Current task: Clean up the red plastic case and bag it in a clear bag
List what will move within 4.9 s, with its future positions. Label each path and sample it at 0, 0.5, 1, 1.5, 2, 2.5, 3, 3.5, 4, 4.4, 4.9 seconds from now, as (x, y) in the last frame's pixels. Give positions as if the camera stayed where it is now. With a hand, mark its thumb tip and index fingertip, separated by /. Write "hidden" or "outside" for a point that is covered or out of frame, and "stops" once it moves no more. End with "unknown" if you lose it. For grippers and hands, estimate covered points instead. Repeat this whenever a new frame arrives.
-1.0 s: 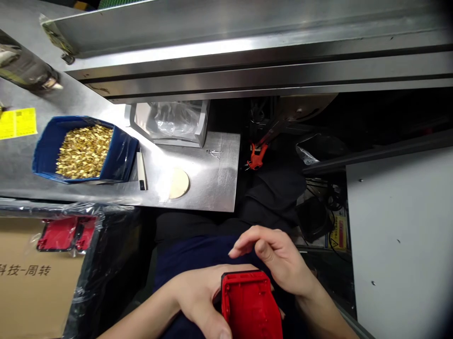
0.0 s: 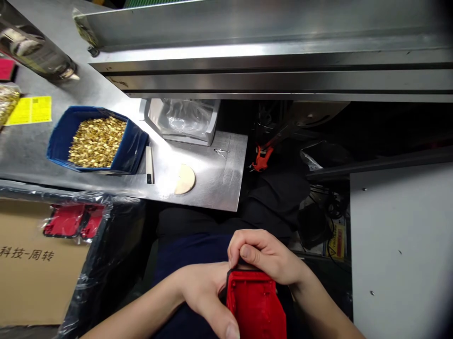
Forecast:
red plastic case with black trim: (255, 305) (245, 296) (240, 300) (246, 290) (247, 287) (247, 287) (245, 302) (244, 303) (244, 306) (245, 306) (226, 267)
small metal nail clipper: (221, 152) (221, 152) (224, 153) (260, 224) (242, 265) (242, 263) (241, 263) (239, 262) (239, 264) (247, 264) (224, 174)
left hand: outside/(268, 334) outside/(271, 266) (219, 333)/(250, 254) (237, 319)/(253, 253) (251, 321)/(258, 253) (250, 318)/(256, 252) (241, 304)/(263, 268) (246, 302)/(254, 291) (245, 302)/(261, 284) (248, 308)/(261, 290) (209, 252)/(236, 221)
right hand: (239, 250)/(231, 268) (252, 196)/(247, 201) (224, 155)/(224, 152) (260, 229)/(258, 221) (251, 272)/(244, 270) (254, 268)/(245, 266) (257, 277)/(244, 266) (257, 275)/(242, 260) (259, 277)/(246, 262) (260, 273)/(251, 264) (221, 179)/(225, 175)

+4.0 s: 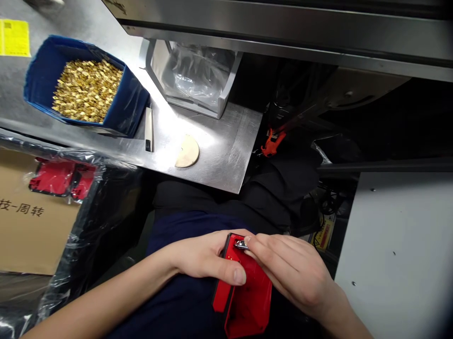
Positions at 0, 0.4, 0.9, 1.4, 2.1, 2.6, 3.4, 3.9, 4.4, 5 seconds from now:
red plastic case with black trim: (245, 288) (247, 289) (227, 246) (211, 220) (228, 229) (231, 241) (231, 239) (229, 239) (230, 238) (230, 242)
small metal nail clipper: (241, 245) (251, 247) (231, 151) (221, 147) stops
left hand: (250, 286)/(263, 267) (253, 293)/(263, 274) (212, 230)/(240, 201) (209, 196)/(211, 195) (223, 189)/(238, 192) (233, 211)/(252, 218) (233, 221)/(248, 216) (220, 200)/(247, 218) (230, 199)/(247, 218) (233, 246)/(246, 221)
right hand: (259, 260)/(249, 244) (263, 257)/(256, 247) (228, 156)/(231, 153) (217, 245)/(217, 233) (230, 255)/(224, 257) (232, 238)/(228, 251) (232, 236)/(228, 245) (231, 237)/(227, 246) (229, 236)/(226, 244) (230, 241)/(222, 241)

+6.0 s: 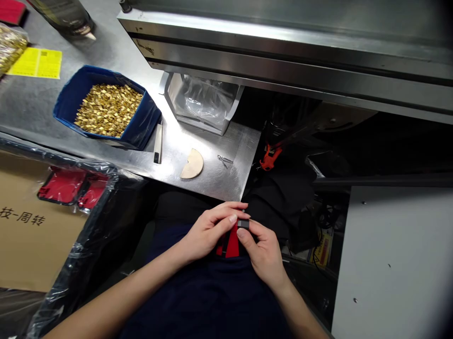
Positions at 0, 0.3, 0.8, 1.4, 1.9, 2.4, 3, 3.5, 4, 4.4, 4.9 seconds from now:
red plastic case with black trim: (231, 239) (236, 223) (219, 242) (181, 238) (185, 237) (187, 236) stops
beige half-round sponge: (192, 164) (192, 164) (192, 164) (188, 164) (197, 245) (202, 238) (197, 240) (198, 243) (194, 240) (192, 244) (201, 230)
left hand: (237, 216)/(250, 215) (250, 250)/(234, 187) (196, 205)/(228, 201) (165, 218)/(186, 209) (181, 205)/(196, 212) (184, 206)/(200, 210) (184, 206)/(200, 210) stops
right hand: (239, 228)/(229, 221) (254, 210)/(243, 214) (238, 214)/(223, 215) (182, 164)/(196, 154) (196, 250)/(204, 248) (198, 245)/(208, 242) (196, 243)/(204, 240) (196, 242)/(205, 239) (187, 247)/(199, 243) (193, 242)/(203, 239) (193, 235)/(202, 234)

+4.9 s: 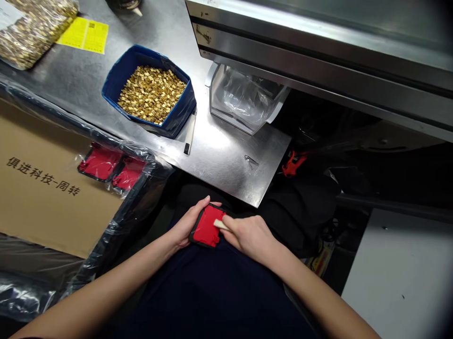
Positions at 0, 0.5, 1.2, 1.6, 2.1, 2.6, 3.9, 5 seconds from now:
red plastic case with black trim: (208, 226) (207, 225) (210, 225) (205, 227) (204, 223) (206, 219) (226, 236) (231, 223)
beige half-round sponge: (220, 224) (221, 223) (214, 234) (211, 222) (215, 170) (218, 160) stops
orange air blow gun: (293, 164) (293, 164) (293, 164) (293, 164) (293, 164) (289, 163) (286, 260) (292, 223)
left hand: (211, 196)/(221, 204) (210, 197)/(221, 204) (212, 197)/(222, 205) (210, 197)/(220, 204) (201, 196)/(217, 199) (203, 198)/(218, 197) (236, 262)/(232, 199) (241, 241)/(247, 198)
right hand: (216, 229)/(222, 228) (221, 232)/(224, 229) (216, 236)/(223, 233) (214, 233)/(222, 231) (213, 166)/(222, 159) (294, 166)/(286, 159) (300, 269)/(322, 275) (307, 226)/(299, 218)

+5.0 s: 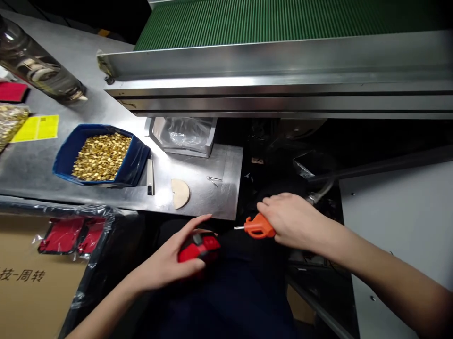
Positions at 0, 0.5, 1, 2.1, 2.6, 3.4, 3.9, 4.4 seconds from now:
red plastic case with black trim: (199, 250) (198, 258) (217, 217) (221, 199) stops
orange air blow gun: (258, 227) (252, 172) (255, 166) stops
clear plastic bag: hidden hidden hidden (188, 134) (194, 154) (216, 168) (241, 210) (224, 220)
left hand: (206, 265)/(211, 219) (190, 235)/(201, 227) (214, 206)/(212, 200) (177, 143)/(174, 142) (177, 151)/(174, 155) (179, 111)/(181, 113) (186, 156)/(177, 144) (207, 208)/(204, 212)
right hand: (272, 225)/(265, 219) (253, 172)/(250, 164) (249, 181)/(248, 186) (246, 213)/(247, 227) (208, 166)/(214, 162) (221, 192)/(220, 198) (238, 210)/(238, 207) (237, 208)/(243, 215)

